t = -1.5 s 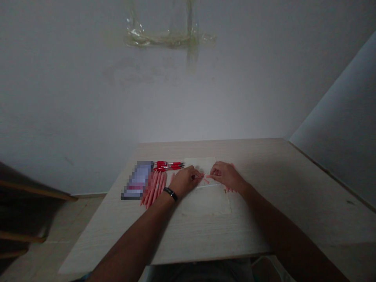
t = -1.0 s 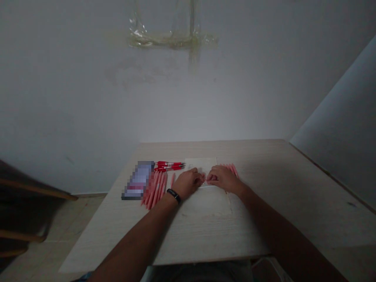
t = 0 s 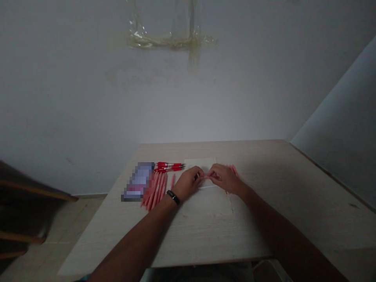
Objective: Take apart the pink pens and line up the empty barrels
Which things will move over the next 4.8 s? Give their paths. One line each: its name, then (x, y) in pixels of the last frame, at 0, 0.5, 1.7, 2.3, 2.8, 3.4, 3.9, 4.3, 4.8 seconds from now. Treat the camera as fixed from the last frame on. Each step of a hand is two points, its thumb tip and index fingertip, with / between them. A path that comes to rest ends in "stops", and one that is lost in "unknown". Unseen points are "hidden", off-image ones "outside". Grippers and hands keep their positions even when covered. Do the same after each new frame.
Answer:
pink pen (main barrel): (206, 177) (205, 178) (202, 177) (204, 174) (201, 170) (201, 178) (202, 175) (203, 177) (203, 178)
left hand: (202, 179)/(204, 178) (204, 180)/(204, 180) (199, 179)/(201, 175) (200, 180)/(206, 172) (198, 175)/(200, 166) (199, 179)/(198, 180) (204, 190)/(204, 186) (202, 187)/(204, 188) (202, 187)/(203, 186)
right hand: (211, 178)/(209, 177) (207, 179)/(207, 180) (214, 171)/(215, 172) (214, 172)/(209, 167) (215, 175)/(214, 176) (220, 180)/(220, 180) (219, 181)/(220, 181) (220, 173)/(220, 173) (221, 169)/(215, 167)

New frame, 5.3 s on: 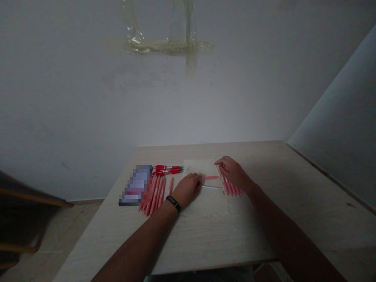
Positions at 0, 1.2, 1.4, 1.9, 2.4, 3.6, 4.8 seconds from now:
pink pen barrel half: (211, 178) (211, 178) (211, 178) (211, 178) (211, 178) (216, 170) (211, 177)
white pen refill: (210, 187) (205, 176) (205, 176) (204, 179) (204, 177) (203, 175) (206, 180)
left hand: (198, 186)/(202, 187) (197, 180)/(199, 179) (197, 179)/(198, 179) (196, 181)/(201, 179) (195, 180)/(199, 180) (194, 180)/(195, 179) (203, 179)/(202, 168)
right hand: (221, 167)/(215, 165) (220, 172)/(213, 168) (219, 173)/(213, 170) (216, 177)/(210, 174) (216, 184)/(210, 172) (219, 170)/(219, 169) (210, 178)/(209, 177)

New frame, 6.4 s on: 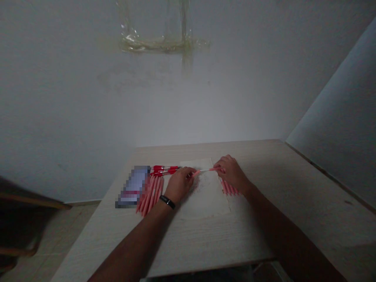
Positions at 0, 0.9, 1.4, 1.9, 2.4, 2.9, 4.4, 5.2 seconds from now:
left hand: (193, 178)/(196, 174) (194, 177)/(199, 174) (194, 178)/(199, 175) (193, 178)/(199, 175) (193, 178)/(199, 175) (193, 177)/(199, 175) (201, 177)/(196, 176) (203, 178)/(197, 177)
right hand: (218, 170)/(216, 170) (213, 171)/(209, 171) (209, 173)/(209, 173) (210, 173)/(213, 175) (210, 174)/(213, 173) (210, 175)/(213, 179) (209, 180)/(205, 176) (208, 180)/(206, 178)

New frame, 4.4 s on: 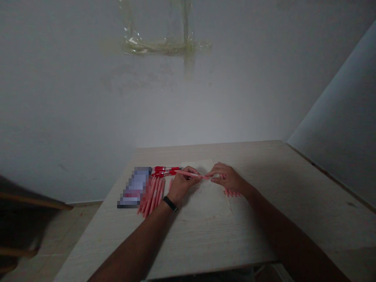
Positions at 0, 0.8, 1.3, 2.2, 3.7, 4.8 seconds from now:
pink pen (main barrel): (195, 175) (196, 176) (202, 168) (214, 169) (217, 163) (199, 171)
left hand: (203, 178)/(198, 177) (204, 179)/(199, 178) (194, 170)/(193, 170) (200, 200)/(203, 184) (203, 197)/(203, 183) (191, 167)/(193, 168)
right hand: (211, 181)/(206, 177) (210, 181)/(208, 179) (216, 169)/(214, 169) (216, 167)/(214, 168) (219, 163)/(220, 162) (213, 177)/(209, 174)

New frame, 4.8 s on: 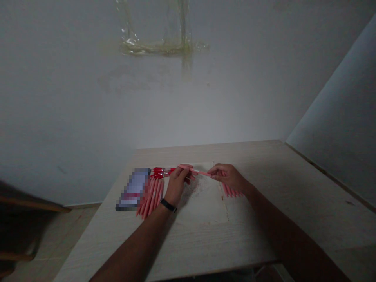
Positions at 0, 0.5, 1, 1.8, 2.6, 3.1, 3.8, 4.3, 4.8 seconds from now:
pink pen (main barrel): (198, 172) (197, 172) (201, 178) (200, 176) (197, 173) (198, 174) (207, 184) (227, 164) (243, 179)
left hand: (190, 167)/(192, 168) (191, 168)/(193, 169) (201, 174)/(200, 175) (198, 172)/(196, 175) (192, 169)/(190, 172) (192, 169)/(191, 172) (204, 179)/(204, 180) (205, 191)/(208, 184) (205, 192)/(209, 185)
right hand: (212, 177)/(208, 174) (212, 178)/(208, 176) (207, 186)/(206, 181) (207, 182)/(205, 179) (210, 181)/(206, 177) (210, 182)/(208, 178) (206, 185)/(205, 179) (228, 169)/(226, 163) (243, 176)/(238, 167)

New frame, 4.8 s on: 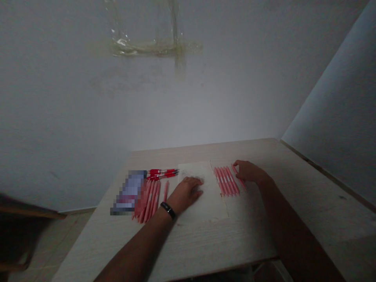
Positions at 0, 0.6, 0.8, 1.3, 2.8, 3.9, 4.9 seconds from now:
pink pen: (166, 190) (166, 190) (166, 190) (166, 190) hidden (194, 173) (189, 175)
left hand: (201, 193)/(205, 185) (202, 193)/(206, 186) (201, 192)/(205, 186) (201, 193)/(204, 186) (168, 183)/(171, 183) (182, 169)/(181, 172) (196, 176)/(194, 176)
right hand: (239, 175)/(234, 167) (239, 176)/(234, 169) (238, 176)/(233, 169) (235, 175)/(231, 168) (210, 180)/(210, 183) (209, 172)/(210, 174) (204, 178)/(205, 180)

